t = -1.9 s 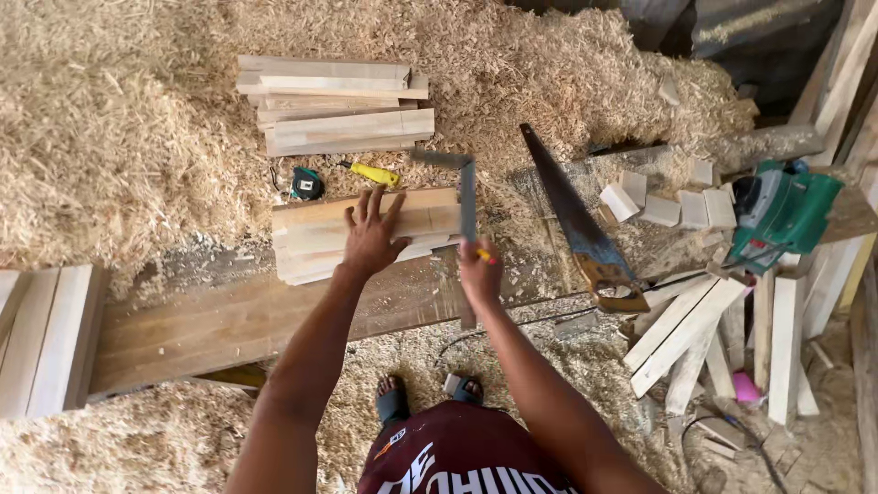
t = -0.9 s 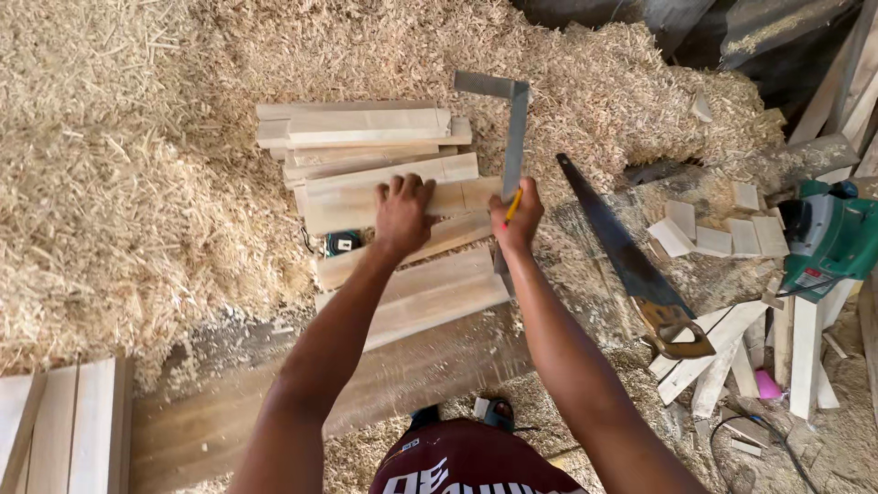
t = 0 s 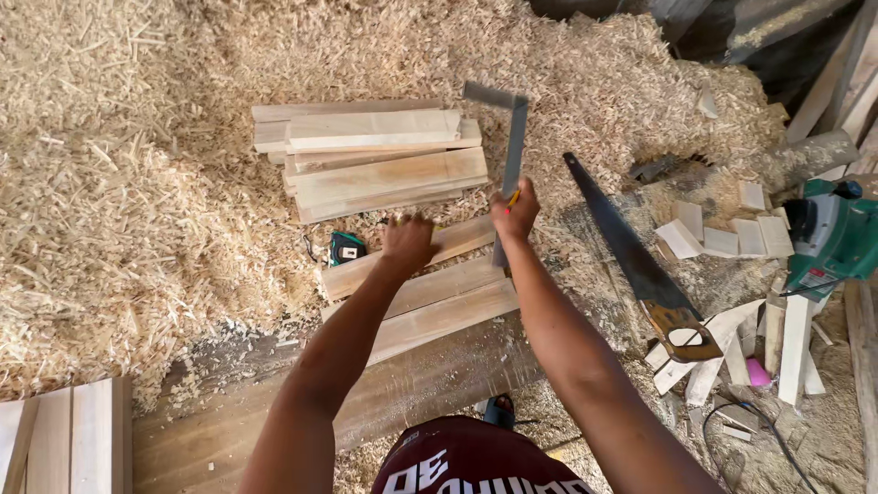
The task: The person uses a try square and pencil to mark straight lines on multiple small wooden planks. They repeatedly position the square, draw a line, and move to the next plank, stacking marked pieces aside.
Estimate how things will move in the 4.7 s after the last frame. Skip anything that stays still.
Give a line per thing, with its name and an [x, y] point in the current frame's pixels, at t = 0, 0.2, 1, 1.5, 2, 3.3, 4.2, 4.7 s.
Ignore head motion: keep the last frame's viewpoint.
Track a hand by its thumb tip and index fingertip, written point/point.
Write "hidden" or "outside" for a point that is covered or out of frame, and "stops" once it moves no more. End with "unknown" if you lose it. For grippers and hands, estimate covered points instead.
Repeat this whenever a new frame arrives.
metal try square: [514, 151] [507, 167] [531, 212] [484, 260] [465, 235] [439, 238] stops
yellow pencil: [513, 199] [507, 210] [530, 272] [492, 320] [519, 292] [487, 290] stops
orange-tinted wooden plank: [409, 255] [407, 256] [415, 293] stops
left hand: [443, 247]/[430, 221] [435, 252]/[426, 235] [446, 297]/[444, 280] [452, 299]/[432, 249] [413, 232]/[392, 222] [451, 321]/[458, 290] [447, 326]/[464, 297] [448, 328]/[465, 294]
right hand: [493, 187]/[512, 179] [488, 200]/[504, 193] [505, 257]/[521, 253] [486, 314]/[502, 283] [501, 276]/[516, 255] [460, 295]/[462, 292] [465, 304]/[460, 303] [468, 296]/[460, 299]

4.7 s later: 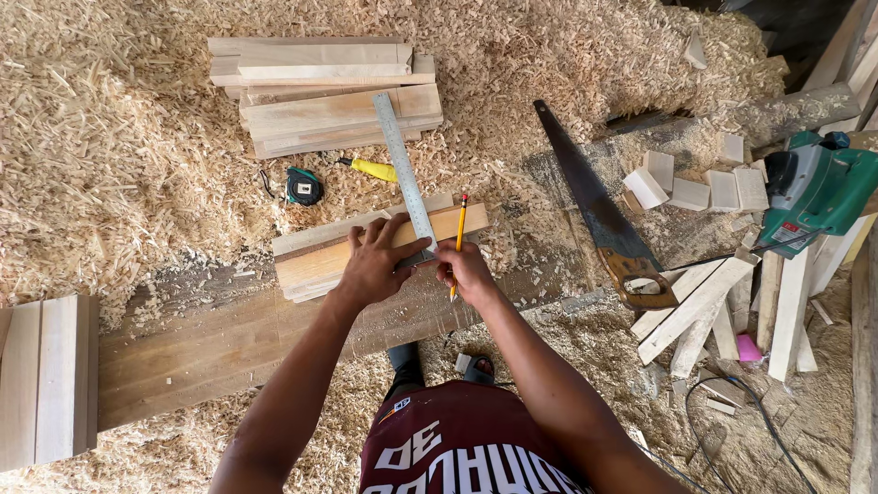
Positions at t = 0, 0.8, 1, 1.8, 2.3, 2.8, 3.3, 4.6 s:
metal try square: [409, 188] [409, 187] [409, 187] [409, 189] [409, 187] [410, 187] [460, 174] [471, 74]
yellow pencil: [458, 244] [466, 245] [461, 258] [483, 241] [477, 246] [448, 247] [507, 227] [494, 143]
orange-tinted wooden plank: [381, 247] [381, 247] [381, 246] [380, 246] [380, 244] [380, 244] [379, 244] [343, 110]
left hand: [412, 276]/[429, 243] [406, 274]/[428, 239] [407, 275]/[428, 238] [401, 270]/[427, 236] [405, 270]/[428, 237] [407, 270]/[427, 236] [393, 254]/[401, 224] [369, 147]/[371, 107]
right hand: [436, 248]/[430, 251] [443, 234]/[442, 219] [443, 243]/[439, 228] [459, 235]/[457, 246] [449, 228]/[441, 229] [429, 235]/[429, 249] [497, 211]/[493, 216] [484, 116]/[478, 119]

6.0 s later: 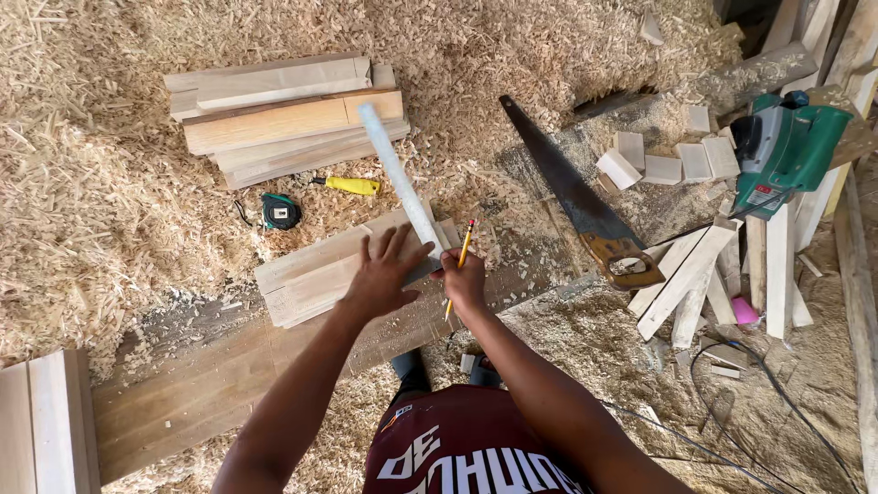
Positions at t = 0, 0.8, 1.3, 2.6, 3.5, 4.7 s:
metal try square: [409, 200] [409, 204] [407, 205] [447, 205] stops
yellow pencil: [460, 266] [456, 270] [456, 270] [486, 268] [501, 235] [503, 260]
pale wooden plank: [369, 273] [369, 272] [368, 274] [402, 256] stops
left hand: [415, 299]/[431, 246] [414, 294]/[428, 254] [412, 292]/[428, 253] [440, 281]/[463, 245] [440, 282]/[462, 245] [438, 275]/[459, 240]
right hand: [442, 249]/[438, 255] [436, 259]/[434, 268] [434, 259]/[431, 265] [468, 249]/[462, 254] [495, 224]/[490, 223] [484, 235]/[485, 260]

